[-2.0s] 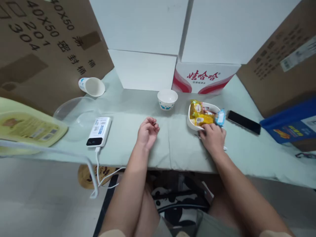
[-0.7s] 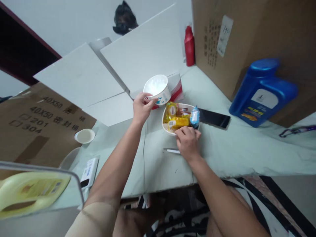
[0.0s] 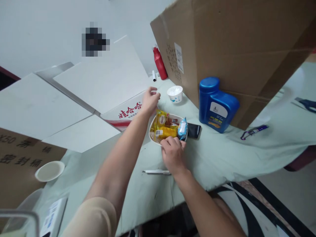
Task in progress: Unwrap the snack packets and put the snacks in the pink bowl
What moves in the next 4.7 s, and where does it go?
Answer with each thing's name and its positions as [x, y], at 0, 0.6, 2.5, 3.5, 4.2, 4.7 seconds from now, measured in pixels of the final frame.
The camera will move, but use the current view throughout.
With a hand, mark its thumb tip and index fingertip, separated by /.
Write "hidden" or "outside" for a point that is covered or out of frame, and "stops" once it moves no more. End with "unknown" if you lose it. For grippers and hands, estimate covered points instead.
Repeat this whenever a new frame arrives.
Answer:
white tray of colourful snacks: [168, 128] [147, 147] [161, 100] stops
white paper cup with blue print: [50, 172] [50, 172] [50, 172] [50, 172] [52, 178] [69, 166]
right hand: [163, 144]/[161, 148] [156, 159]/[154, 158] [165, 112]/[171, 111] unknown

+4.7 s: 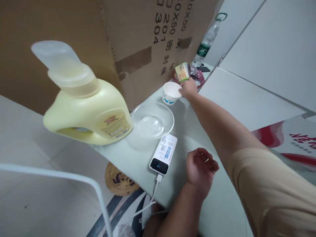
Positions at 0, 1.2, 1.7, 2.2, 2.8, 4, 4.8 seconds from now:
white paper cup with blue print: [171, 93] [169, 99] [168, 101] [169, 95] [196, 103] outside [315, 199]
pink translucent bowl: [196, 80] [190, 87] [190, 89] [180, 79] [183, 77] [283, 176] [279, 172]
pile of wrapped snack packets: [187, 72] [178, 79] [178, 80] [177, 71] [191, 62] [282, 174] [281, 170]
left hand: [201, 151]/[205, 154] [198, 150]/[203, 153] [203, 154]/[208, 164] [206, 156]/[209, 170] [213, 157]/[212, 172] [247, 158]/[247, 174] [268, 204]/[274, 192]
right hand: [181, 90]/[180, 87] [177, 97]/[177, 92] [174, 99]/[174, 95] [176, 91]/[176, 87] [200, 93]/[199, 91] outside outside

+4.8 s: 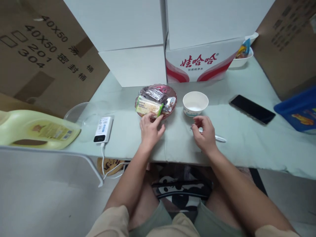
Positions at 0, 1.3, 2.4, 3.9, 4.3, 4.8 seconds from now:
pink translucent bowl: [156, 103] [120, 96] [157, 98] [179, 104] stops
pile of wrapped snack packets: [154, 101] [113, 103] [123, 102] stops
small pink snack packet: hidden hidden [127, 102] [138, 116] [161, 127] [161, 127]
clear plastic wrap: hidden hidden [126, 100] [138, 115] [159, 125] [160, 127]
left hand: [162, 125]/[162, 117] [113, 107]/[118, 106] [155, 113]/[151, 112] [137, 117]/[133, 118] [159, 129]/[163, 122] [163, 128]/[160, 118]
right hand: [194, 125]/[193, 121] [182, 126]/[180, 124] [186, 126]/[184, 126] [199, 121]/[198, 114] [173, 144]/[171, 129] [171, 141]/[171, 142]

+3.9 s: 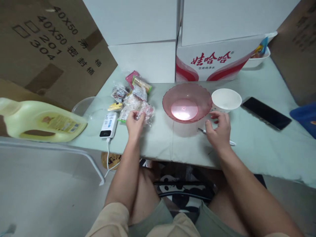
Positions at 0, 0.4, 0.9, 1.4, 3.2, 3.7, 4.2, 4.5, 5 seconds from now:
small pink snack packet: [145, 113] [171, 125] [170, 125] [174, 135] [154, 129] [168, 136] [172, 136] [172, 137] [165, 127]
clear plastic wrap: [145, 112] [169, 123] [170, 125] [173, 135] [154, 127] [168, 135] [172, 135] [172, 136] [165, 126]
white utility knife: [217, 136] [217, 136] [217, 136] [217, 136] [212, 134] [202, 133] [185, 140] [183, 140] [189, 132]
left hand: [144, 113]/[140, 114] [168, 127]/[171, 120] [172, 126]/[167, 116] [177, 149]/[178, 124] [155, 126]/[152, 124] [166, 141]/[164, 124] [171, 139]/[173, 128] [170, 135]/[171, 129] [164, 131]/[155, 116]
right hand: [208, 121]/[209, 115] [181, 144]/[180, 128] [179, 140]/[179, 141] [178, 140]/[181, 128] [213, 135]/[214, 130] [201, 138]/[202, 138] [185, 146]/[183, 143] [184, 146]/[184, 144] [190, 134]/[185, 134]

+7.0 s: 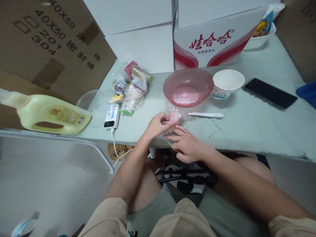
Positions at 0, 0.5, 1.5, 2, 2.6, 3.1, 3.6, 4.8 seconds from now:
small pink snack packet: [174, 118] [174, 122] [190, 117] [201, 89] [182, 84] stops
clear plastic wrap: [172, 122] [171, 128] [158, 120] [159, 121] [158, 121] [162, 122] [163, 121] [166, 113]
white utility knife: [206, 115] [206, 115] [206, 115] [206, 115] [206, 115] [208, 115] [200, 109] [200, 109]
left hand: [175, 122]/[169, 123] [162, 111]/[159, 115] [134, 109]/[134, 110] [139, 108]/[138, 109] [139, 108]/[138, 110] [143, 108]/[142, 109] [145, 109]/[145, 109] [144, 114]/[141, 105]
right hand: [178, 153]/[175, 153] [183, 124]/[180, 126] [182, 123]/[188, 114] [190, 100]/[194, 85] [179, 88]/[183, 92] [188, 115]/[187, 114] [188, 129]/[174, 119] [191, 118]/[190, 121]

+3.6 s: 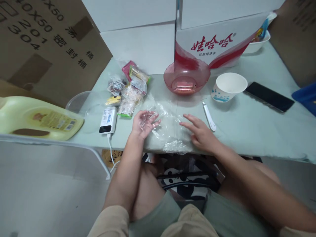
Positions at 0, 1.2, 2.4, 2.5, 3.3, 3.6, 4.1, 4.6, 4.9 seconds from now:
clear plastic wrap: [166, 125] [171, 117] [179, 121] [179, 121] [172, 121] [171, 121] [174, 123] [177, 131] [179, 134]
left hand: [147, 112]/[147, 113] [147, 118]/[143, 108] [160, 124]/[158, 120] [160, 123]/[159, 123] [147, 114]/[146, 116] [149, 113]/[146, 110] [154, 119]/[151, 108] [161, 118]/[160, 111] [166, 117]/[163, 108]
right hand: [193, 134]/[179, 123] [199, 123]/[196, 125] [205, 115]/[202, 117] [206, 115]/[203, 115] [198, 129]/[191, 121] [198, 127]/[192, 117] [188, 138]/[182, 130] [198, 139]/[188, 139] [200, 153]/[189, 152]

